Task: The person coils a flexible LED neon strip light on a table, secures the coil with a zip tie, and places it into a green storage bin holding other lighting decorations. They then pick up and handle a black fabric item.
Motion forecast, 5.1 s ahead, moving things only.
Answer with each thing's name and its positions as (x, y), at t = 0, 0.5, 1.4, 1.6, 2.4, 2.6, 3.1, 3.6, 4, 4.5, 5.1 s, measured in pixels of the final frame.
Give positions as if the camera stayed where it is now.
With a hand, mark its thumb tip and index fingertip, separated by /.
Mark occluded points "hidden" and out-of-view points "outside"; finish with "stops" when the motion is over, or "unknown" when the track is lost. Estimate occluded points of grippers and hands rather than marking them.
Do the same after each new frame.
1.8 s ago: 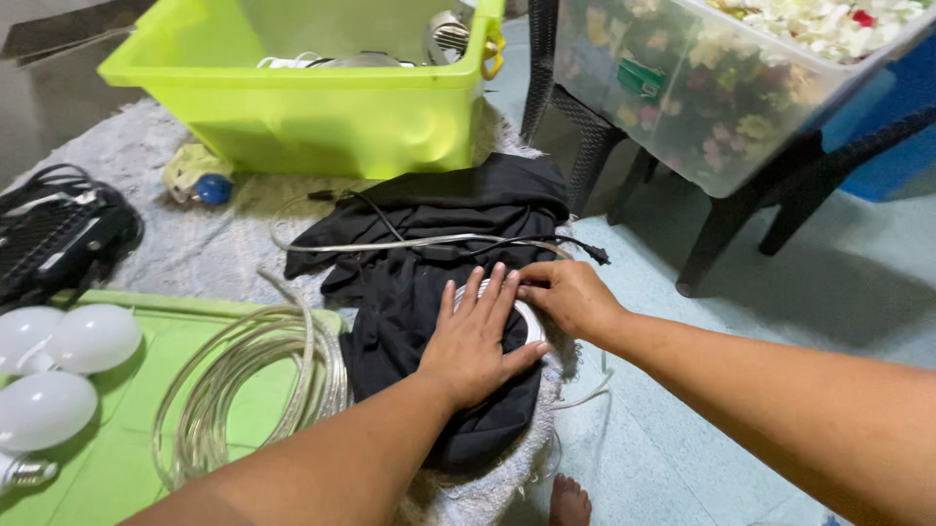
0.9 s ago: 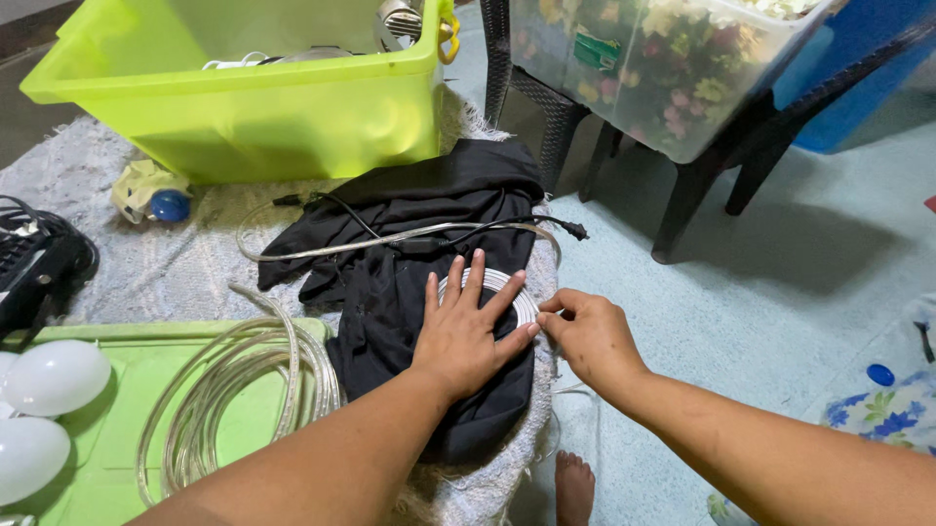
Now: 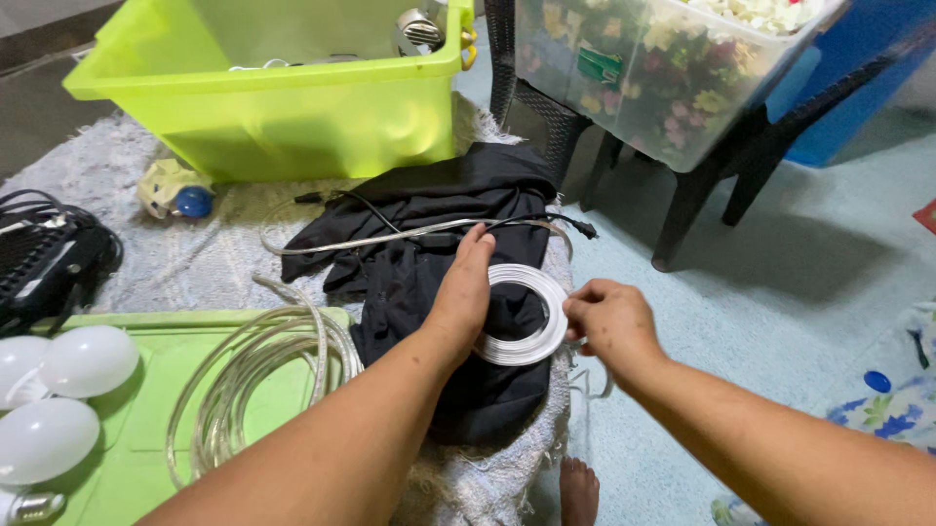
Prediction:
clear LED strip wound in a tight flat coil: (515, 313) (506, 310) (511, 299) (514, 299) (512, 305) (509, 306) (493, 315) (484, 305) (493, 308) (499, 309) (510, 311)
left hand: (483, 239)/(486, 224) (508, 305)/(445, 283) (559, 308)/(511, 256) (560, 309)/(519, 254) (550, 307)/(524, 260) (548, 308)/(523, 260) (493, 293)/(429, 275) (547, 332)/(506, 252) (539, 338)/(517, 264) (540, 330)/(518, 265) (530, 298)/(497, 257)
right hand: (566, 302)/(564, 310) (501, 259)/(498, 257) (576, 292)/(568, 288) (572, 301)/(570, 294) (561, 329)/(567, 331) (552, 336)/(559, 341) (531, 279)/(534, 271) (513, 268)/(508, 262) (541, 282)/(534, 273) (569, 343)/(561, 344) (547, 321)/(557, 322)

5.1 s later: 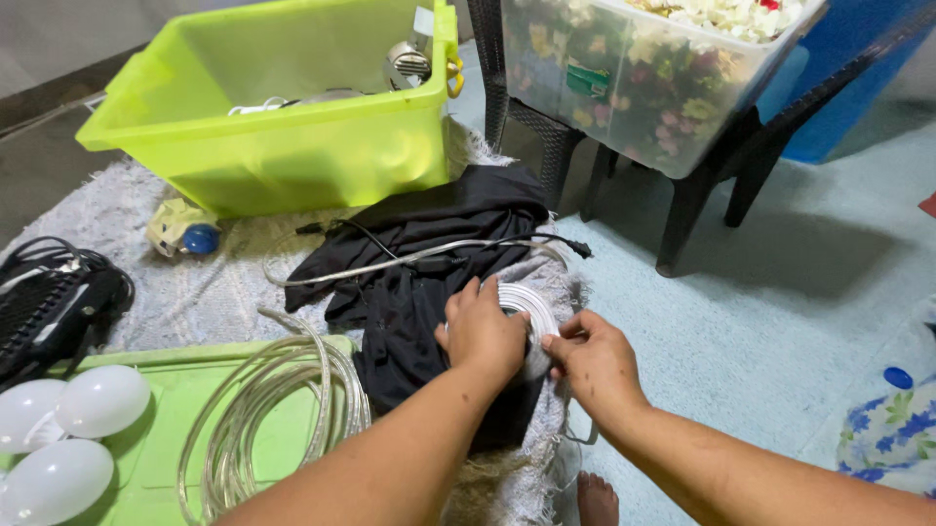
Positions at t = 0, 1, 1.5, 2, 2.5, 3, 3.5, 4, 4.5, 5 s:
clear LED strip wound in a tight flat coil: (507, 330) (496, 339) (494, 339) (499, 339) (502, 341) (473, 332) (481, 329) (477, 335) (474, 329) (482, 240)
left hand: (526, 317)/(491, 278) (471, 286)/(469, 295) (533, 340)/(522, 287) (540, 343)/(523, 291) (506, 310)/(463, 276) (482, 350)/(437, 304) (517, 335)/(496, 281) (498, 309)/(484, 269) (439, 306)/(441, 317) (437, 212)/(442, 222)
right hand: (544, 338)/(554, 339) (518, 297)/(516, 296) (526, 303)/(529, 308) (565, 359)/(560, 356) (548, 326)/(551, 323) (487, 294)/(487, 291) (515, 302)/(516, 301) (518, 335)/(521, 346) (526, 325)/(526, 333) (546, 225)/(545, 234)

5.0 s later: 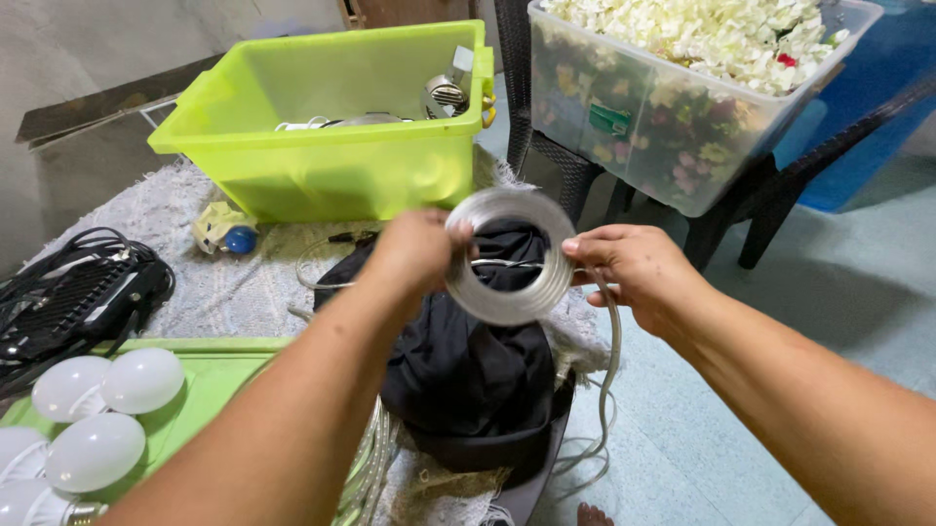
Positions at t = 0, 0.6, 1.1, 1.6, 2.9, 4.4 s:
clear LED strip wound in a tight flat coil: (509, 256) (514, 348) (523, 347) (519, 351) (484, 291) (549, 234)
left hand: (470, 227)/(473, 237) (564, 344)/(538, 287) (559, 338)/(537, 291) (551, 336)/(525, 288) (450, 233)/(454, 245) (482, 177)/(489, 191)
right hand: (568, 245)/(567, 254) (541, 309)/(539, 312) (573, 337)/(572, 353) (563, 343)/(562, 358) (544, 291)/(535, 301) (620, 193)/(599, 208)

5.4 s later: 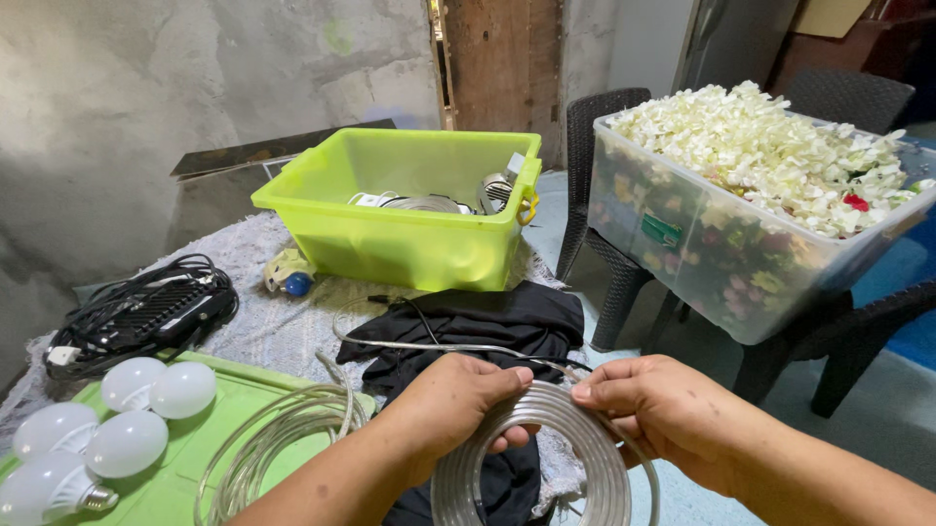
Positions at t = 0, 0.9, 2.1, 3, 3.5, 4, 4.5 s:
clear LED strip wound in a tight flat coil: (531, 470) (583, 427) (638, 415) (557, 404) (593, 378) (533, 410) (497, 412)
left hand: (528, 372)/(533, 410) (555, 344)/(572, 366) (631, 319)/(625, 348) (525, 306)/(532, 336) (507, 314)/(533, 338) (535, 304)/(544, 344) (474, 307)/(493, 339)
right hand: (574, 383)/(577, 408) (670, 385)/(667, 419) (666, 336)/(667, 355) (638, 359)/(639, 376) (625, 299)/(622, 315) (574, 327)/(569, 321) (590, 330)/(586, 352)

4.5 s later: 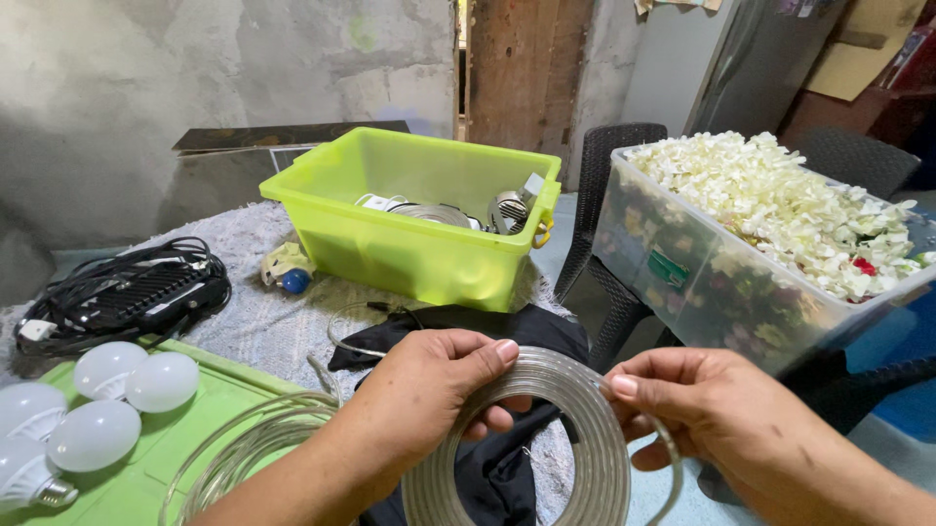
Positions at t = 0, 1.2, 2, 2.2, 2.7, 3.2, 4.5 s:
clear LED strip wound in a tight flat coil: (516, 460) (553, 458) (525, 475) (523, 471) (519, 464) (613, 419) (649, 332)
left hand: (508, 346)/(522, 382) (560, 331)/(571, 368) (509, 355)/(527, 400) (503, 352)/(516, 400) (474, 344)/(495, 386) (617, 309)/(616, 353) (612, 256)/(616, 275)
right hand: (620, 380)/(611, 402) (583, 348)/(585, 371) (600, 392)/(598, 401) (612, 397)/(610, 409) (598, 428)/(589, 440) (616, 329)/(618, 351) (701, 305)/(703, 321)

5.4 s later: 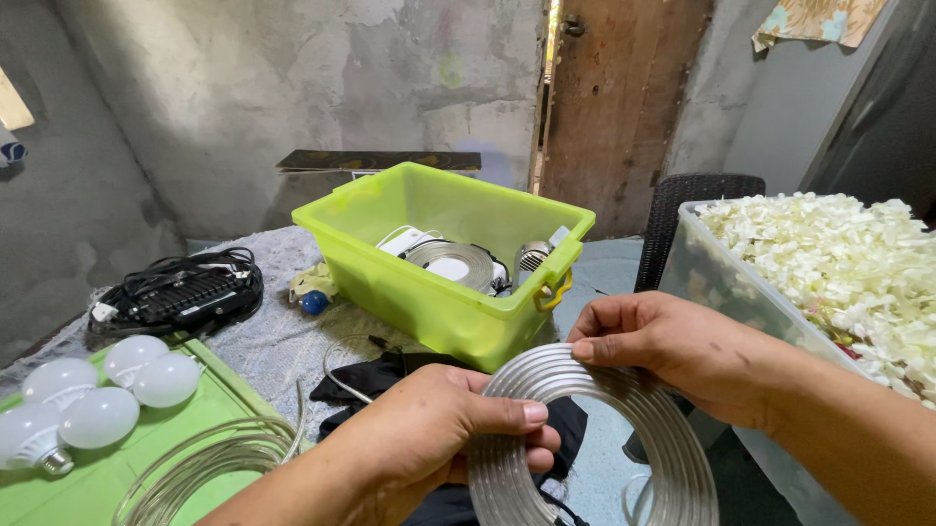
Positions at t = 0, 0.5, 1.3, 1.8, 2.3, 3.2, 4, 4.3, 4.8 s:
clear LED strip wound in a tight flat coil: (592, 460) (604, 456) (590, 453) (559, 445) (550, 443) (587, 448) (515, 446) (498, 450) (615, 423)
left hand: (536, 410)/(545, 423) (562, 507)/(565, 446) (584, 345)/(595, 375) (528, 334)/(553, 364) (496, 334)/(523, 358) (576, 342)/(599, 352) (495, 330)/(506, 359) (463, 336)/(479, 359) (545, 371)/(566, 391)
right hand: (574, 345)/(578, 361) (595, 340)/(602, 360) (652, 375)/(653, 384) (676, 402)/(668, 426) (641, 404)/(629, 420) (620, 350)/(623, 383) (643, 389)/(647, 409) (628, 411)/(616, 428) (620, 300)/(613, 323)

